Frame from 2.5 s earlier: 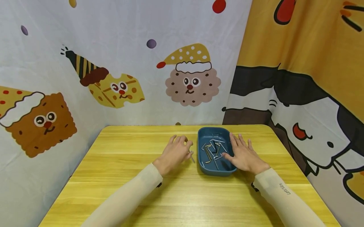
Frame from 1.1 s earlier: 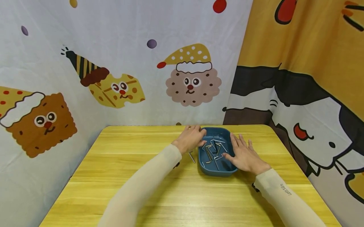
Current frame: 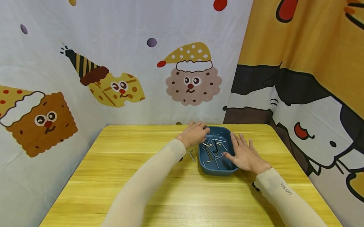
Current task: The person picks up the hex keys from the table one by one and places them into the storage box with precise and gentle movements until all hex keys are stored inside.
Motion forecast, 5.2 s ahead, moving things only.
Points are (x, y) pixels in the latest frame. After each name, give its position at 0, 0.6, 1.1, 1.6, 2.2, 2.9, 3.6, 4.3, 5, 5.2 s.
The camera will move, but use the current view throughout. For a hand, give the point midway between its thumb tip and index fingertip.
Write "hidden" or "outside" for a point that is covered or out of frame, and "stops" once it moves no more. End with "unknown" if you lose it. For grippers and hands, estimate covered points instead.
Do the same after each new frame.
left hand: (209, 137) (202, 136) (196, 142) (195, 152) (196, 157) (195, 158) (194, 158) (193, 157) stops

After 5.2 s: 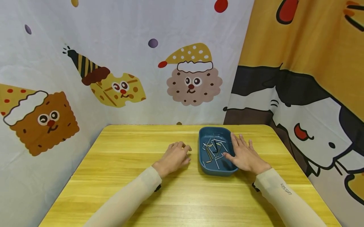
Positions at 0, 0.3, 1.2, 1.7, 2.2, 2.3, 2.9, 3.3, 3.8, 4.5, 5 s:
small silver hex key: (187, 154) (187, 154) (190, 153) (195, 152) (200, 154) (202, 154) hidden hidden hidden (224, 162) (222, 163)
left hand: (192, 155) (192, 155) (194, 153) (199, 152) (205, 154) (206, 155) (216, 156) (222, 159) (227, 162) (229, 163) (219, 160)

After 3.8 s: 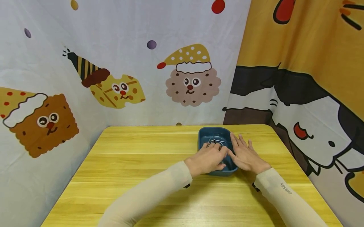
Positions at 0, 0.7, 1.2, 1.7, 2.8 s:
left hand: (226, 162) (228, 163) (219, 160) (207, 158) unknown

